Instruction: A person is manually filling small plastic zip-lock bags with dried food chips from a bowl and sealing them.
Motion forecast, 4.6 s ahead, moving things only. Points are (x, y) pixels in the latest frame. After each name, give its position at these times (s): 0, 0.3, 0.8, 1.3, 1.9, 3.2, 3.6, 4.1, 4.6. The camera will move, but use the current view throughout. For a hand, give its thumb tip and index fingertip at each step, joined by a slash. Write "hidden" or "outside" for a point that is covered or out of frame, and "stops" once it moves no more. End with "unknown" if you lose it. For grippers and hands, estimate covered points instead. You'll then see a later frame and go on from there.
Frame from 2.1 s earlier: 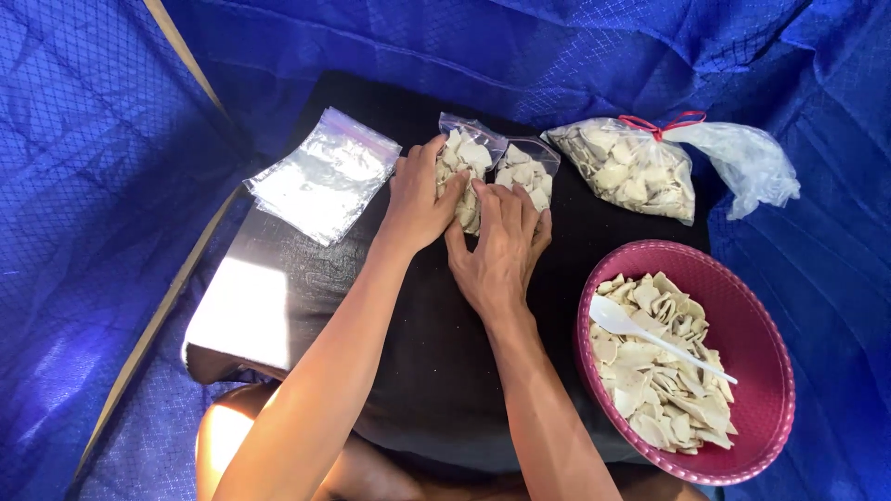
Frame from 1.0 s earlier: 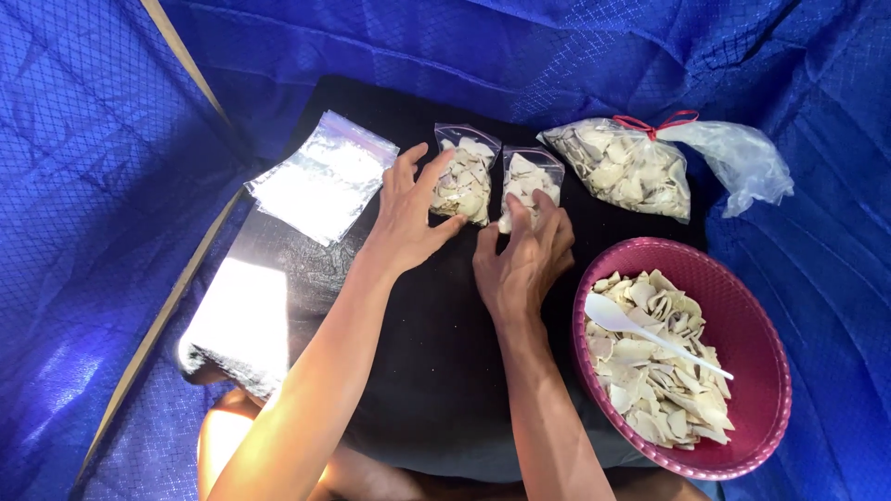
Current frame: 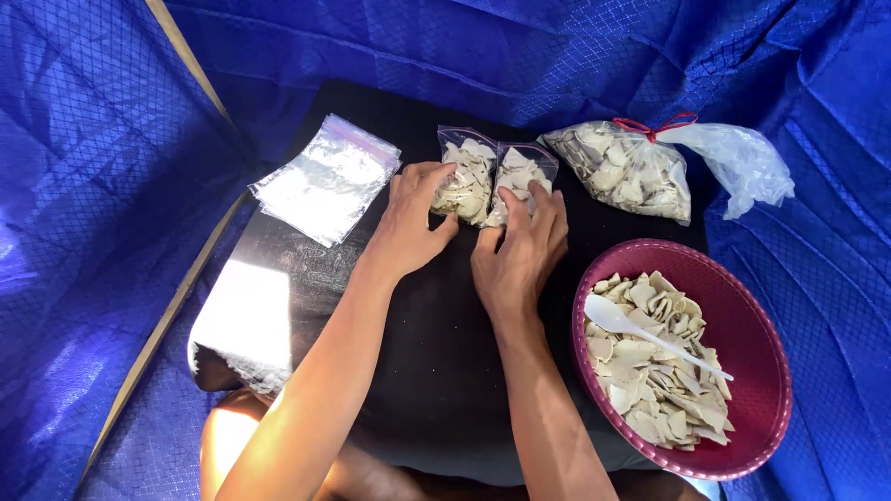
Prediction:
empty clear zip-lock bag: hidden hidden (342, 185) (349, 196) (347, 193) (348, 195) (347, 195) (292, 200) (288, 225)
left hand: (452, 218)/(455, 169) (390, 209)/(397, 178) (343, 230)/(341, 229) (342, 231)/(342, 236) (341, 227)/(338, 221) (329, 231)/(322, 206) (328, 235)/(323, 208) (183, 168)/(175, 158) (243, 176)/(235, 163)
right hand: (495, 229)/(496, 193) (428, 248)/(410, 228) (397, 261)/(375, 237) (370, 282)/(365, 232) (364, 266)/(355, 215) (363, 261)/(354, 235) (356, 268)/(350, 255) (359, 269)/(358, 256) (387, 249)/(376, 209)

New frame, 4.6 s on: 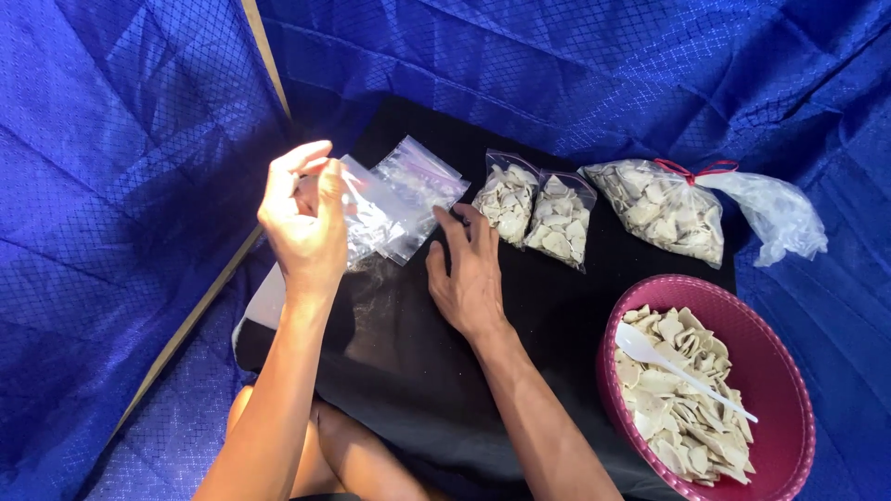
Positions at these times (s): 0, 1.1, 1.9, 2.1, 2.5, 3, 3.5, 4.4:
empty clear zip-lock bag: (365, 209) (472, 329) (473, 347) (472, 347) (469, 348) (464, 352) (461, 358) (459, 363)
left hand: (336, 160)/(330, 148) (454, 310)/(438, 232) (457, 316)/(449, 248) (458, 317)/(446, 248) (457, 314)/(445, 249) (464, 326)/(449, 248) (468, 325)/(458, 251) (468, 326)/(459, 256)
right hand: (437, 245)/(433, 208) (512, 324)/(520, 286) (495, 326)/(491, 314) (496, 328)/(505, 298) (501, 324)/(499, 314) (491, 325)/(490, 326) (487, 328)/(484, 328) (478, 333)/(481, 311)

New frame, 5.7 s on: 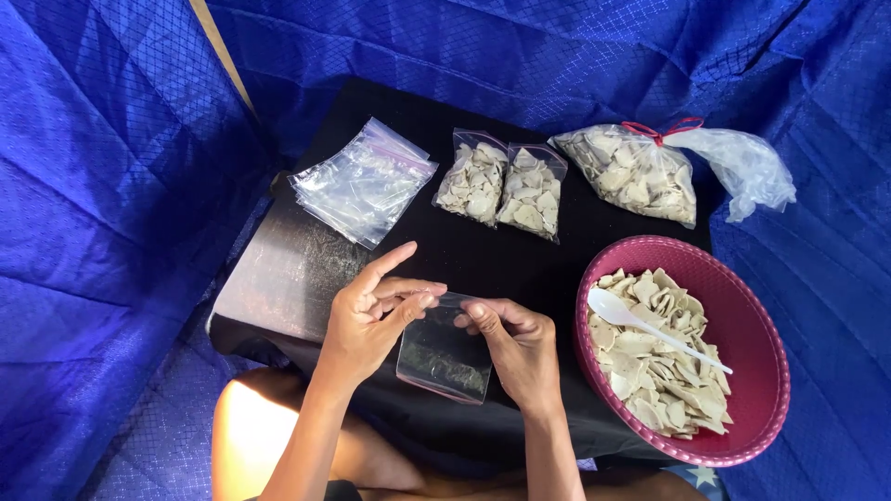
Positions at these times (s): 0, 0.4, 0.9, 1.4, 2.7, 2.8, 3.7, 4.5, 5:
empty clear zip-lock bag: (445, 348) (447, 353) (454, 346) (449, 349) (444, 365) (446, 369) (453, 348) (456, 363) (403, 293)
left hand: (426, 304)/(413, 246) (445, 315)/(436, 250) (422, 298)/(415, 245) (452, 307)/(445, 242) (408, 336)/(413, 355) (395, 351)/(403, 368) (448, 304)/(454, 311) (461, 307)/(458, 315) (387, 223)/(391, 226)
right hand: (472, 308)/(464, 307) (464, 316)/(458, 321) (485, 301)/(469, 306) (476, 304)/(459, 314) (489, 299)/(476, 301) (489, 296)/(477, 302) (512, 292)/(498, 299) (483, 300)/(469, 315) (471, 308)/(462, 321)

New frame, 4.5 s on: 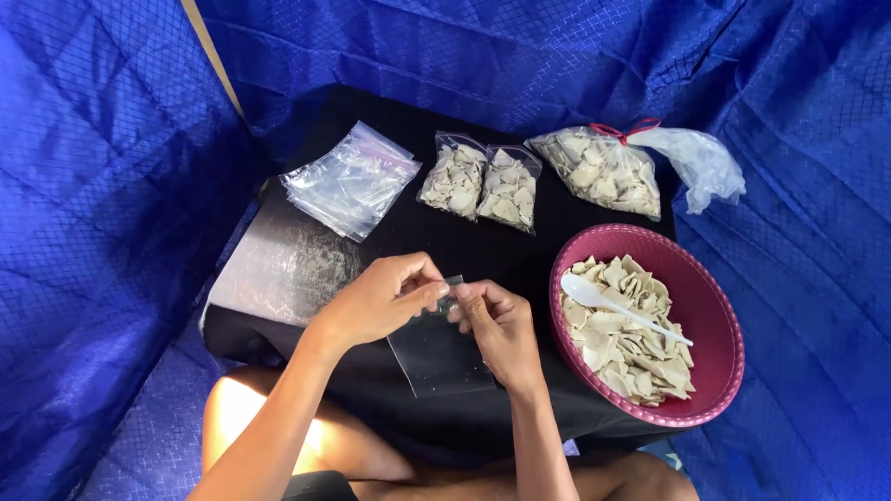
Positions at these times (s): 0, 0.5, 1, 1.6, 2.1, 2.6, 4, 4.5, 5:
empty clear zip-lock bag: (437, 342) (386, 278) (382, 186) (427, 254) (416, 260) (412, 269) (451, 277) (442, 289) (435, 293)
left hand: (440, 289)/(438, 298) (369, 212)/(374, 215) (387, 219)/(392, 232) (445, 299)/(448, 291) (443, 299)/(442, 296) (448, 303)/(435, 301) (424, 231)/(426, 234) (429, 243)/(433, 248) (433, 255)/(439, 262)
right hand: (461, 284)/(448, 299) (450, 292)/(442, 306) (463, 288)/(453, 278) (465, 286)/(459, 265) (466, 287)/(477, 252) (463, 287)/(475, 289) (441, 305)/(463, 254) (432, 308)/(428, 292) (428, 313)/(418, 294)

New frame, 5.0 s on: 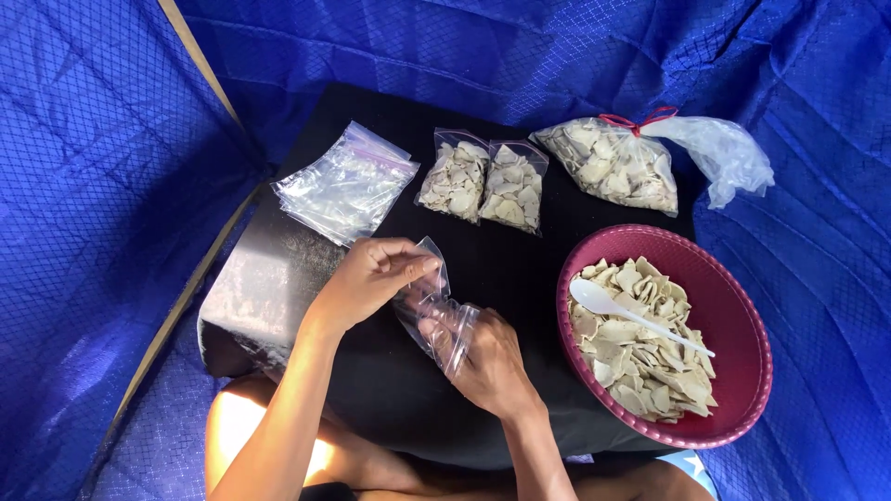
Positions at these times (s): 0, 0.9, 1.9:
empty clear zip-lock bag: (434, 306) (438, 307) (440, 271)
left hand: (432, 265)/(439, 271) (441, 281)/(447, 271) (377, 248)/(383, 255)
right hand: (425, 329)/(416, 308) (431, 336)/(428, 299) (465, 306)/(487, 259)

